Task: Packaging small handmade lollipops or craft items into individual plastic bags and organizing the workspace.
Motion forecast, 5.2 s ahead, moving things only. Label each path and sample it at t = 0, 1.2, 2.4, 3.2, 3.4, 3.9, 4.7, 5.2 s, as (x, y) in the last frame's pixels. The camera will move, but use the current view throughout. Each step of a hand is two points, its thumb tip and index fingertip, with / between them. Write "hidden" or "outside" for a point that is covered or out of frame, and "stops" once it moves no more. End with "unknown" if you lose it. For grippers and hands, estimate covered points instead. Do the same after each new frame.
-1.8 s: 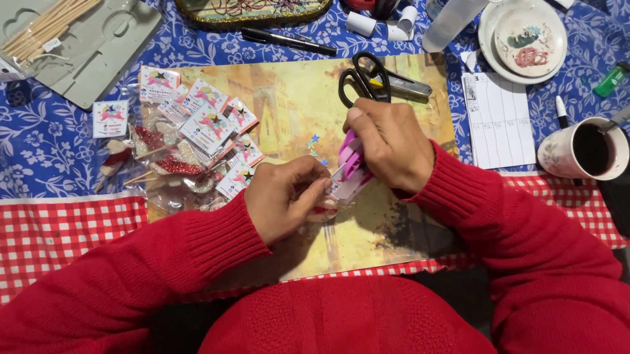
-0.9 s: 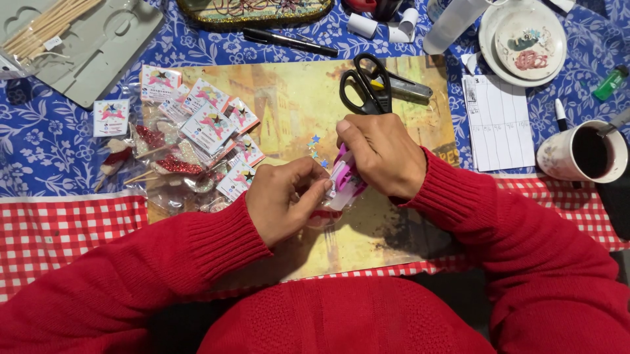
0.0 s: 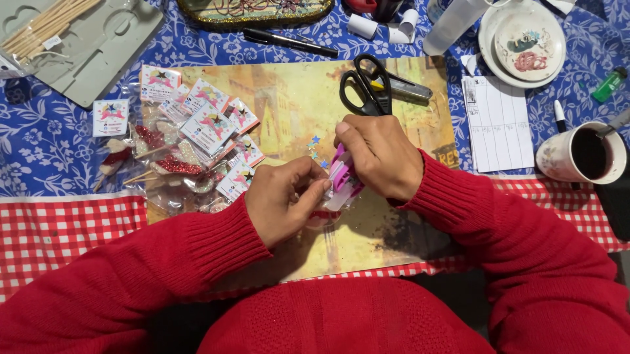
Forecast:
pink craft punch: (342, 177) (323, 191) (340, 162) (328, 138) (333, 136) (334, 149) (343, 149) (343, 147)
black-handled scissors: (374, 101) (374, 101) (374, 101) (374, 101) (374, 101) (374, 101) (381, 101) (511, 216)
bagged glitter pick with label: (322, 208) hidden (314, 180) (309, 155) (314, 158) (303, 182) (317, 192) (319, 192)
left hand: (326, 183)/(323, 182) (343, 198)/(328, 177) (331, 190)/(317, 179) (287, 157)/(287, 142) (293, 156)/(291, 138) (307, 158)/(305, 159) (320, 165)/(320, 173) (320, 165)/(319, 173)
right hand: (344, 124)/(344, 147) (323, 144)/(338, 153) (343, 114)/(353, 132) (335, 146)/(315, 111) (340, 144)/(321, 111) (348, 123)/(321, 118) (375, 129)/(398, 121) (470, 205)/(477, 186)

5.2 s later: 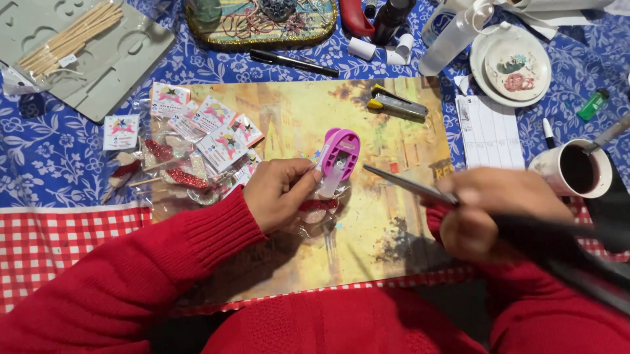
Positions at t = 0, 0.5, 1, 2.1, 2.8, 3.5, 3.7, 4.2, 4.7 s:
pink craft punch: (340, 157) (338, 156) (335, 152) (376, 138) stops
black-handled scissors: (497, 218) (436, 201) (471, 201) (411, 104) (383, 170) stops
bagged glitter pick with label: (318, 202) (317, 201) (316, 196) (311, 171) (238, 163) (253, 153) (248, 118) (200, 89) (232, 112)
left hand: (318, 176)/(317, 184) (317, 173)/(314, 181) (316, 169)/(314, 175) (302, 156)/(310, 162) (229, 150)/(218, 141) (231, 145)/(232, 131) (222, 111)/(213, 89) (171, 70)/(175, 51) (235, 99)/(237, 83)
right hand: (461, 210)/(468, 193) (388, 193)/(387, 185) (405, 180)/(410, 178) (391, 112)/(403, 124) (378, 190)/(394, 172) (329, 187)/(342, 172) (284, 142)/(277, 123) (219, 110)/(216, 91) (259, 99)/(263, 91)

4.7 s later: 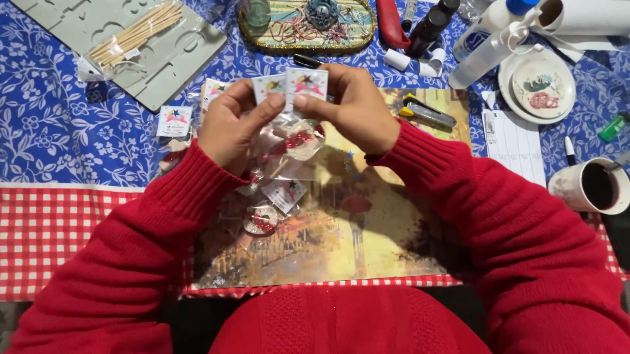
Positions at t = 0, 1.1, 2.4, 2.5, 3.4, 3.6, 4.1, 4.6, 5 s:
bagged glitter pick with label: (271, 113) (188, 95) (205, 101) (205, 100) (207, 103) stops
bagged glitter pick with label: (304, 118) (225, 75) (240, 83) (240, 81) (242, 87) stops
small paper star cutouts: (350, 163) (350, 163) (350, 163) (350, 163) (350, 163) (350, 163) (350, 163) (357, 173) (360, 178)
left hand: (276, 100)/(277, 87) (231, 121)/(232, 90) (244, 122)/(248, 92) (244, 121)/(248, 89) (244, 125)/(248, 95) (244, 125)/(248, 98) (247, 125)/(249, 94) (247, 127)/(251, 98) (248, 127)/(251, 99)
right hand: (299, 101)/(302, 95) (340, 184)/(325, 145) (398, 147)/(406, 129) (491, 62)/(496, 52) (556, 73)/(556, 61) (566, 66)/(568, 52) (457, 132)/(438, 114) (372, 197)/(357, 173) (370, 185)/(369, 179)

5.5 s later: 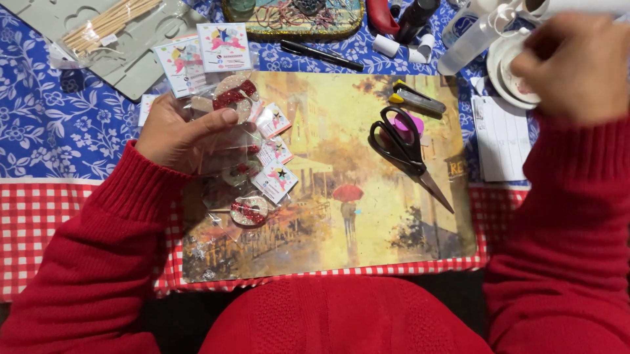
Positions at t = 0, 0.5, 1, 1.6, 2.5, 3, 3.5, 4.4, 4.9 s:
bagged glitter pick with label: (191, 90) (209, 100) (306, 139) (324, 178) stops
bagged glitter pick with label: (229, 75) (252, 93) (340, 138) (356, 138) (350, 123) stops
bagged glitter pick with label: hidden hidden hidden (265, 107) (360, 170) stops
bagged glitter pick with blue-star label: (149, 111) (149, 111) (149, 111) (149, 111) (149, 111) (149, 111) (149, 111) (155, 141) (169, 145)
bagged round glitter pick with black-star label: (262, 197) (262, 197) (262, 197) (262, 197) (262, 197) (284, 184) (307, 147) (299, 167) (299, 167)
left hand: (233, 116)/(236, 86) (247, 134)/(249, 99) (332, 170)/(328, 131) (274, 111)/(278, 99) (244, 175)/(235, 155) (290, 205)/(277, 160) (328, 156)/(291, 108) (171, 161)/(135, 145) (174, 169)/(161, 138)
right hand: (518, 51)/(530, 52) (552, 46)/(551, 44) (341, 141)/(340, 118) (361, 134)/(360, 106) (387, 124)/(383, 108) (373, 137)/(368, 121) (372, 138)/(366, 124) stops

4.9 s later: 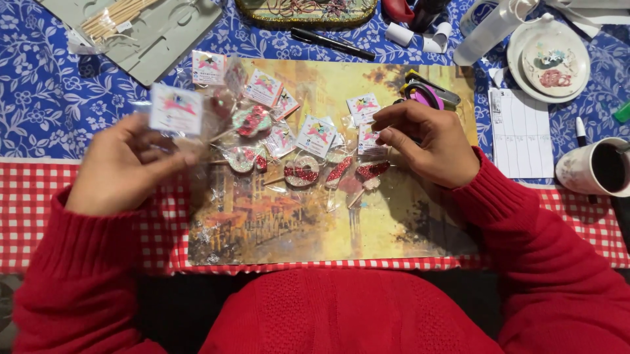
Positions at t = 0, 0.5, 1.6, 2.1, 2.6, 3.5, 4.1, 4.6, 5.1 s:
bagged glitter pick with blue-star label: (180, 133) (275, 107) (163, 38) (256, 114) (274, 107) (171, 52) (171, 47) (175, 48) (179, 50)
bagged round glitter pick with black-star label: (309, 154) (309, 154) (309, 154) (309, 154) (309, 154) (309, 154) (309, 154) (309, 154) (336, 112)
bagged glitter pick with label: (257, 104) hidden (274, 85) (298, 80) (292, 92) hidden hidden hidden hidden
left hand: (187, 157)/(175, 127) (278, 139)/(281, 89) (152, 14)/(147, 25) (255, 113)/(256, 99) (272, 99)/(270, 82) (156, 21)/(140, 14) (156, 20)/(143, 13) (163, 19)/(150, 12) (169, 22)/(158, 14)
right hand: (385, 135)/(378, 118) (307, 130)/(296, 107) (264, 64)/(265, 36) (313, 60)/(313, 45) (287, 62)/(285, 66) (304, 93)/(307, 83) (352, 114)/(351, 106) (329, 138)/(332, 113) (344, 91)/(336, 92)

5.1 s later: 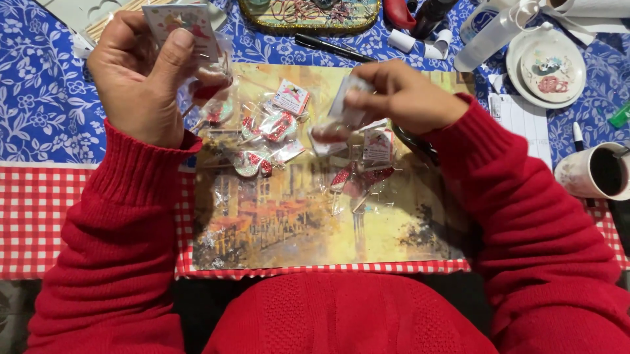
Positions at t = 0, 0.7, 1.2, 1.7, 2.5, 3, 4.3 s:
bagged glitter pick with label: (374, 126) (366, 127) (362, 127) (369, 111) (364, 123) (361, 129) hidden
bagged glitter pick with blue-star label: (195, 59) (201, 65) (201, 67) (200, 68) (171, 46) (173, 53) (257, 103)
bagged round glitter pick with black-star label: (341, 118) (309, 179) stops
bagged glitter pick with label: (285, 112) (285, 112) (285, 112) (285, 112) (284, 113) (299, 120) (273, 106)
left hand: (183, 33)/(173, 25) (191, 43)/(180, 32) (191, 44)/(179, 33) (192, 46)/(183, 33) (149, 21)/(141, 28) (154, 29)/(145, 29) (258, 95)/(247, 81)
right hand: (348, 98)/(340, 99) (331, 138)/(326, 127) (371, 136)/(355, 96) (372, 102)/(379, 91) (303, 107)/(308, 88) (310, 106)/(308, 94) (276, 87)/(269, 69)

